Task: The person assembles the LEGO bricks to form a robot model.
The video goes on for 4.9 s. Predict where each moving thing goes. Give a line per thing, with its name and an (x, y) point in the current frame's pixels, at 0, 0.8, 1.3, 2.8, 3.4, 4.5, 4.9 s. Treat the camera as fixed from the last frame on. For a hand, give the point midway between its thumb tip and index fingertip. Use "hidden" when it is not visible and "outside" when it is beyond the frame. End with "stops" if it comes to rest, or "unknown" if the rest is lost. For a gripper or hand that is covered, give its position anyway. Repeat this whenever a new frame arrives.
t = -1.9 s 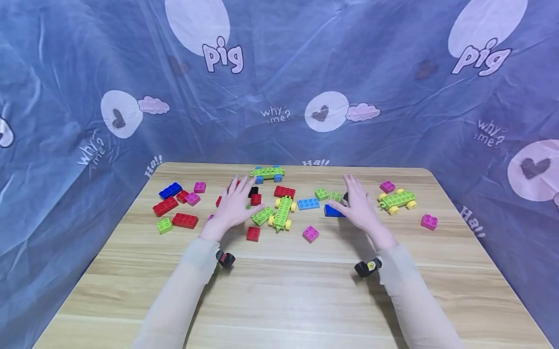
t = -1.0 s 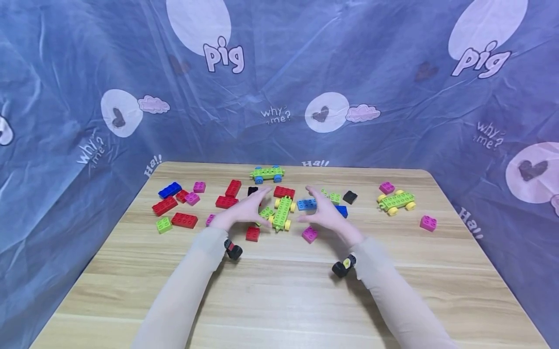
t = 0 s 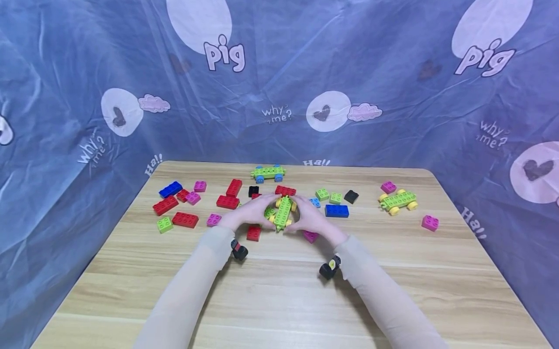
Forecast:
green car base with yellow wheels: (283, 212) (285, 218) (285, 226) (286, 249) stops
left hand: (283, 212) (288, 217) (290, 224) (289, 250) stops
right hand: (291, 214) (292, 218) (294, 225) (294, 250) (307, 231) (316, 237) (316, 237)

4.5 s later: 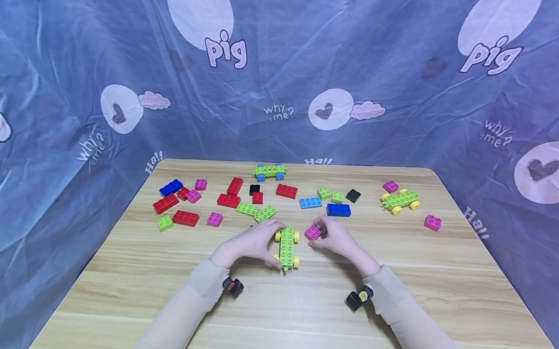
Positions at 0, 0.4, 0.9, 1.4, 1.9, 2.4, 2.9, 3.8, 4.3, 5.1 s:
pink square brick: (313, 233) (312, 232) (308, 226) (293, 229) (289, 234) stops
right hand: (318, 237) (318, 236) (312, 229) (297, 232) (292, 238) stops

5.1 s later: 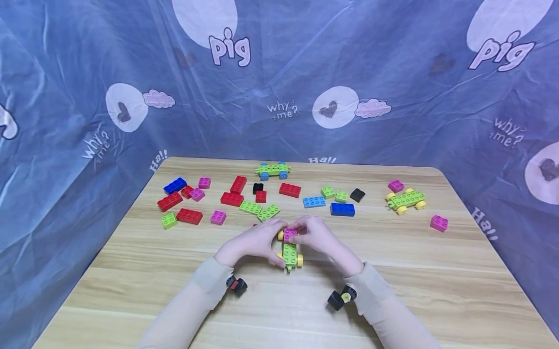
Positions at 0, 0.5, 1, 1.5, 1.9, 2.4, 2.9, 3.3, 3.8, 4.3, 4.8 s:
left hand: (293, 247) (293, 247) (293, 247) (294, 245) (290, 234) (277, 213) (276, 209) (274, 211) (275, 213) stops

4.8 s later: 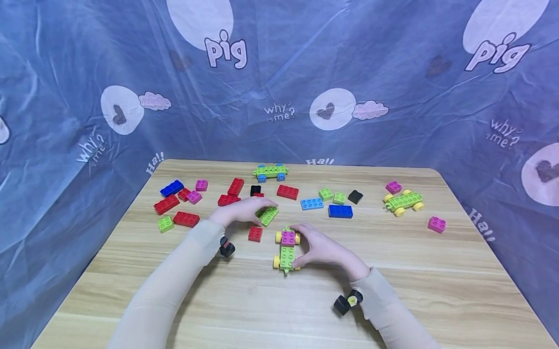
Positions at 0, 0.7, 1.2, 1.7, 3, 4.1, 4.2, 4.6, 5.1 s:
flat green rectangular brick: (268, 215) (272, 216) (272, 213) (277, 215) (287, 233) stops
left hand: (276, 217) (278, 218) (280, 214) (284, 216) (295, 236) (295, 240) unknown

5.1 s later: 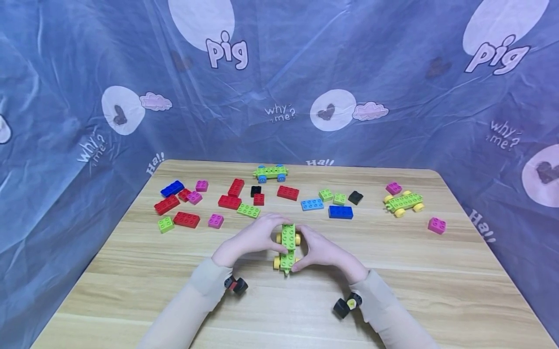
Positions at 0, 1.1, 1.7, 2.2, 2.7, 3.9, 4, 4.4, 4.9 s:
left hand: (296, 240) (297, 239) (296, 240) (296, 240) (296, 241) (296, 238) (296, 238) (283, 231) (268, 232)

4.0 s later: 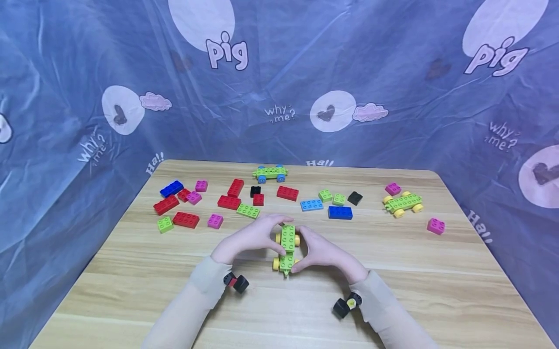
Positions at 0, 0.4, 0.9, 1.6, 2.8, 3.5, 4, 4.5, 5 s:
red square brick: hidden (255, 238) (255, 238) (255, 234) (265, 224) (281, 223) (287, 228) stops
left hand: (295, 238) (283, 231) (268, 232) (262, 238) (274, 224) (289, 224) (294, 229) stops
right hand: (295, 251) (296, 245) (296, 240) stops

